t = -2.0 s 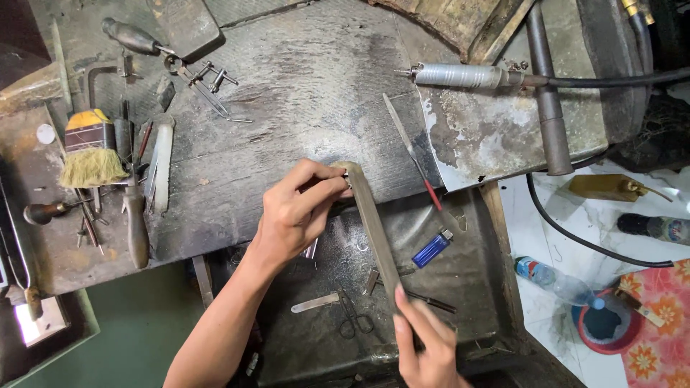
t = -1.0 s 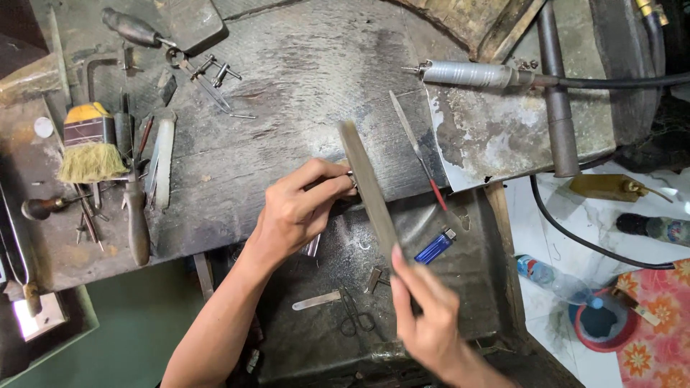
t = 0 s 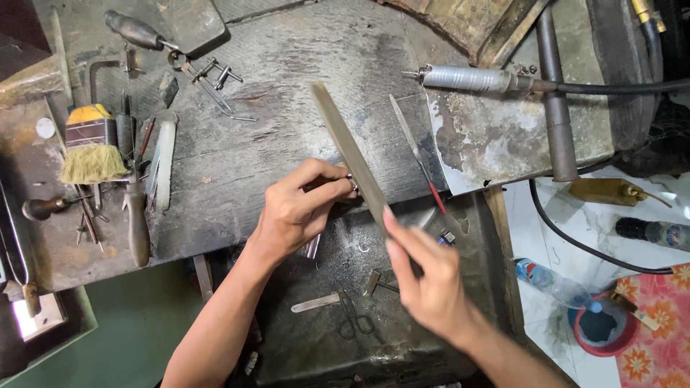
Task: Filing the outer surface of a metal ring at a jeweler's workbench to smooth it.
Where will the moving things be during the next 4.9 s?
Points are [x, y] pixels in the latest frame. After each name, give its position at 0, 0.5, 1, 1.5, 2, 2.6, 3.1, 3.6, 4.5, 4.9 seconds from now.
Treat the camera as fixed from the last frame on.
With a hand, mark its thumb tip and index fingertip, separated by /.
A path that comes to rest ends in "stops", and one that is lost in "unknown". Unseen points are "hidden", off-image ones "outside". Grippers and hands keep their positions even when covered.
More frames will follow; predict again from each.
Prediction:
large flat metal file: [396, 236] [417, 293] [388, 218] [411, 327] [390, 218] [399, 281] [409, 272] [389, 219] [389, 218] [408, 331]
right hand: [385, 247]/[381, 215] [407, 299]/[409, 270] [387, 221]/[369, 197] [402, 332]/[402, 303] [386, 230]/[377, 193] [386, 285]/[387, 257] [402, 291]/[406, 258] [385, 233]/[379, 197] [392, 229]/[376, 204] [404, 332]/[404, 301]

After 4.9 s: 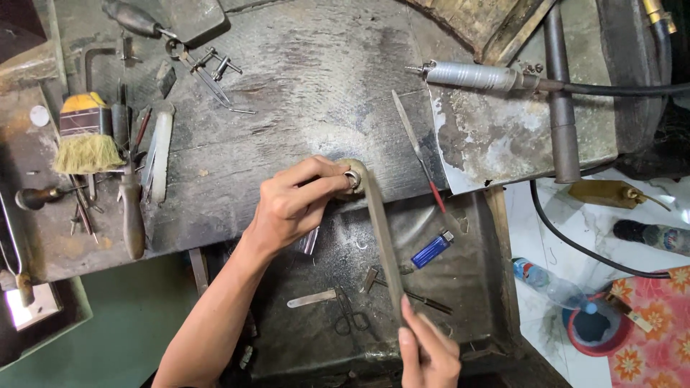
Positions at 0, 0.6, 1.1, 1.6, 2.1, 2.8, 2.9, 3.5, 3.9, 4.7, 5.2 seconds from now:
large flat metal file: [404, 329] [410, 277] [396, 232] [433, 314] [421, 324] [374, 211] [366, 200] [396, 296] [390, 220] [391, 225] [392, 245]
left hand: [337, 188]/[348, 182] [333, 190]/[346, 184] [334, 191]/[347, 183] [341, 193]/[343, 171] [361, 193]/[353, 183] [351, 190]/[350, 182] [351, 189]/[350, 183] [350, 190]/[351, 181] [349, 191]/[351, 184] [347, 189]/[350, 182] [342, 191]/[352, 182]
right hand: [400, 330]/[401, 299] [404, 292]/[405, 259] [396, 249]/[390, 211] [423, 311]/[425, 277] [414, 326]/[415, 292] [366, 231]/[365, 196] [367, 223]/[362, 189] [382, 298]/[385, 268] [383, 241]/[385, 208] [383, 245]/[386, 212] [382, 253]/[380, 224]

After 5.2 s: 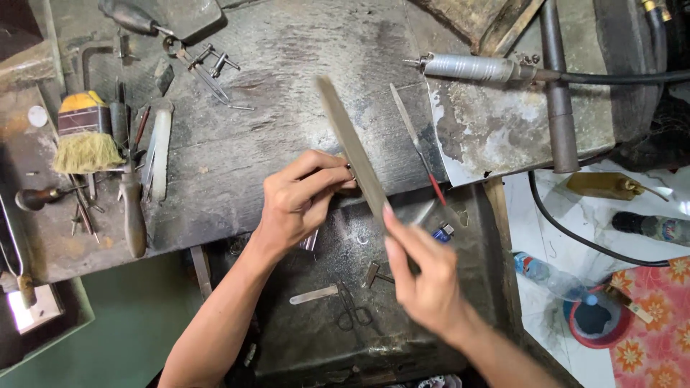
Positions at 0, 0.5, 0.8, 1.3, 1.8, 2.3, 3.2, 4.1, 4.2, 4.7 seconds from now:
large flat metal file: [392, 236] [406, 310] [391, 237] [406, 310] [387, 212] [397, 271] [392, 230] [378, 205] [383, 207] [399, 265]
left hand: [342, 183]/[352, 173] [345, 182]/[352, 173] [339, 184]/[352, 174] [346, 182]/[351, 174] [338, 185]/[348, 177] [339, 185]/[351, 176] [343, 184]/[351, 176] [347, 182]/[349, 184] [347, 180]/[346, 186] [340, 185]/[349, 178]
right hand: [383, 244]/[380, 215] [399, 315]/[403, 285] [381, 247]/[378, 218] [398, 315]/[403, 285] [384, 225]/[381, 189] [387, 274]/[388, 247] [384, 241]/[381, 213] [380, 218]/[368, 189] [385, 215]/[371, 187] [389, 264]/[387, 237]

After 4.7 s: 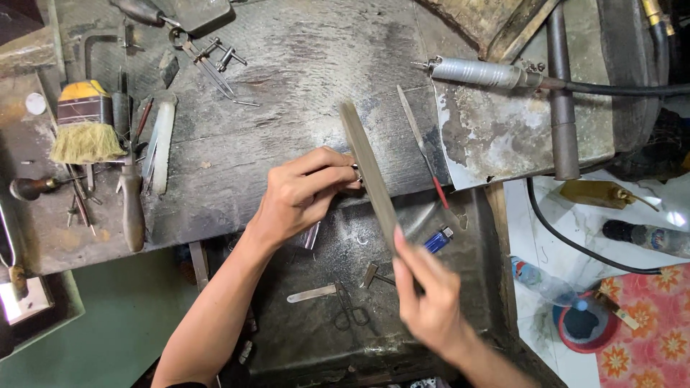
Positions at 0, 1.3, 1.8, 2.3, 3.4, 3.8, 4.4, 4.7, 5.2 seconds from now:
large flat metal file: [402, 264] [404, 319] [383, 197] [390, 260] [398, 218] [398, 282] [405, 318] [387, 228] [396, 324]
right hand: [392, 264]/[392, 236] [396, 323]/[400, 289] [380, 211]/[376, 174] [381, 269]/[384, 237] [392, 232]/[391, 197] [386, 286]/[388, 259] [400, 322]/[400, 294] [378, 237]/[376, 206] [392, 328]/[393, 302]

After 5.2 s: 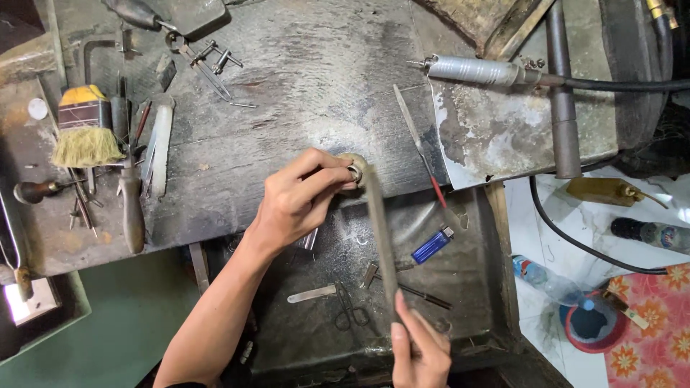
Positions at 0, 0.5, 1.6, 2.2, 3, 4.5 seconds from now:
large flat metal file: [397, 323] [395, 221] [402, 281] [431, 304] [418, 282] [418, 282]
silver metal ring: [354, 174] [355, 177] [355, 178] [345, 200] [353, 220] [369, 210]
left hand: [345, 183]/[352, 178] [346, 177]/[352, 184] [334, 188]/[354, 180] [341, 209]/[326, 197] [355, 219]/[346, 201] [349, 235]/[361, 226]
right hand: [393, 327]/[394, 301] [389, 235]/[388, 201] [391, 289]/[392, 255] [412, 287]/[421, 254] [363, 223]/[360, 217] [368, 215]/[373, 214]

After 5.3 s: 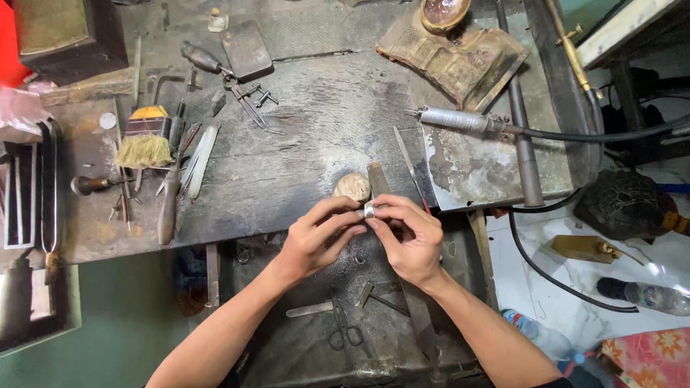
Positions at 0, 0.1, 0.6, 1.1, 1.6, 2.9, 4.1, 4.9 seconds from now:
large flat metal file: [411, 283] [411, 283] [411, 283] [411, 283] [411, 283] [410, 289] [386, 253] [388, 305]
silver metal ring: [369, 211] [366, 212] [362, 216] [362, 213] [359, 213] [340, 189] [359, 183] [358, 183]
left hand: [360, 223]/[362, 218] [364, 224]/[362, 219] [364, 222]/[360, 221] [361, 222]/[361, 220] [362, 222]/[360, 222] [348, 199]/[350, 176] [354, 191]/[359, 184] [354, 196]/[359, 188]
right hand: [366, 218]/[373, 216] [367, 218]/[371, 217] [364, 223]/[365, 224] [365, 216]/[373, 213] [361, 217]/[367, 212] [395, 303]/[414, 263] [378, 251]/[379, 223] [383, 303]/[386, 272]

